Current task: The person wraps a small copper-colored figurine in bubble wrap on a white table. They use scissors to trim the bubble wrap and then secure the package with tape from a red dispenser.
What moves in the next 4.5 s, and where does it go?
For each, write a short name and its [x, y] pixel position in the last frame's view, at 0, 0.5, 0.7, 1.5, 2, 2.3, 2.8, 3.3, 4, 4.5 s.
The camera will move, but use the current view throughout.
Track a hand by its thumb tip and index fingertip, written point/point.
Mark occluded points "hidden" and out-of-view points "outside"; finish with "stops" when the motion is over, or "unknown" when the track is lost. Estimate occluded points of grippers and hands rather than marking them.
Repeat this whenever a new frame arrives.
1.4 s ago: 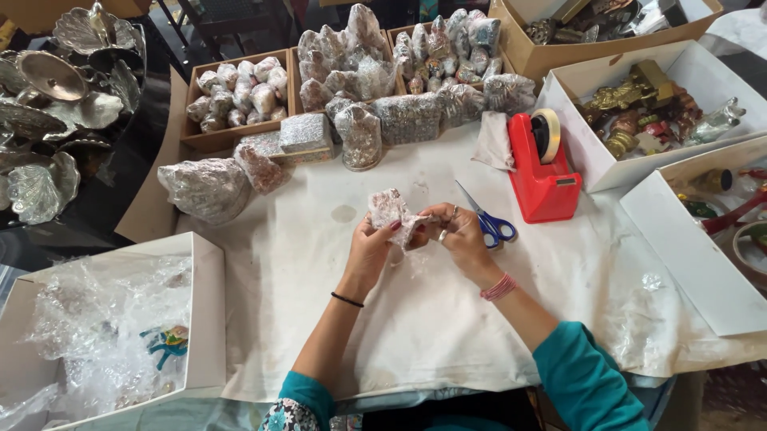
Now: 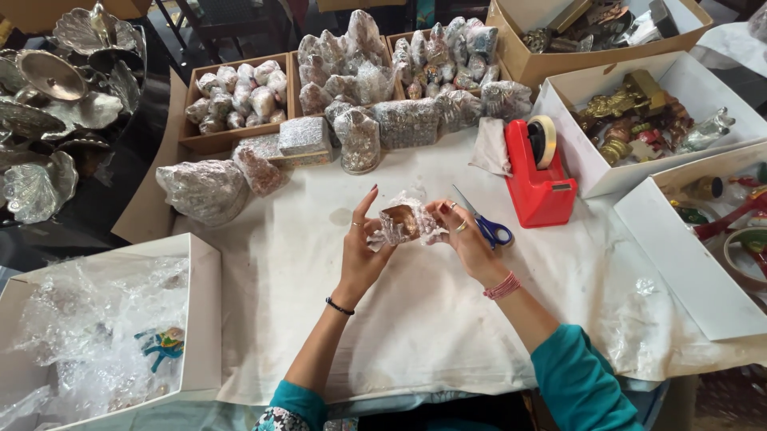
small copper figurine in bubble wrap: [404, 221] [400, 225] [399, 226] [414, 240] [406, 243] [407, 240] [400, 232] [404, 234] [420, 236] [422, 229]
left hand: [397, 240]/[374, 190] [400, 244]/[387, 199] [397, 246]/[397, 227] [407, 258]/[408, 240] [412, 257]/[416, 237] [410, 257]/[418, 230] [401, 250]/[408, 231] [406, 251]/[411, 236] [417, 251]/[395, 216] [414, 249]/[413, 231]
right hand: [445, 206]/[427, 210] [408, 243]/[406, 238] [404, 247]/[400, 240] [403, 254]/[425, 207] [409, 246]/[401, 231] [406, 247]/[402, 241] [403, 257]/[394, 246] [403, 250]/[405, 243] [417, 236]/[414, 219] [426, 230]/[426, 211]

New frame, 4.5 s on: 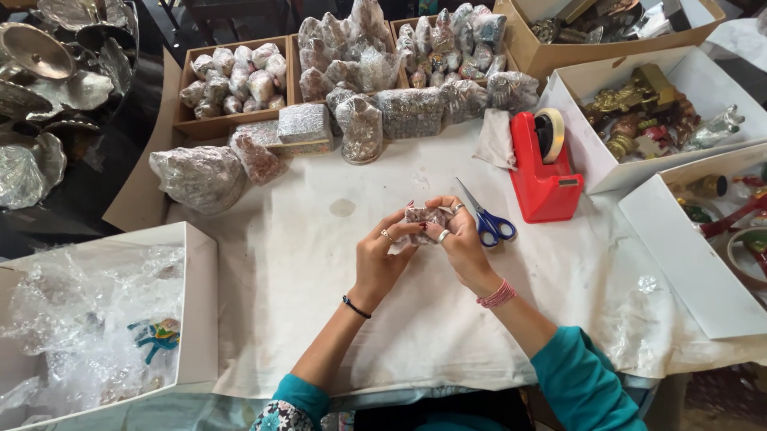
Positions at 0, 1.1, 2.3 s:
small copper figurine in bubble wrap: [425, 223] [410, 218] [415, 217]
strip of clear tape: hidden [573, 152] [466, 231]
left hand: [416, 243]/[417, 225] [406, 226]/[398, 215] [416, 235]/[411, 221]
right hand: [429, 224]/[430, 204] [583, 156]/[576, 158] [474, 222]/[469, 222]

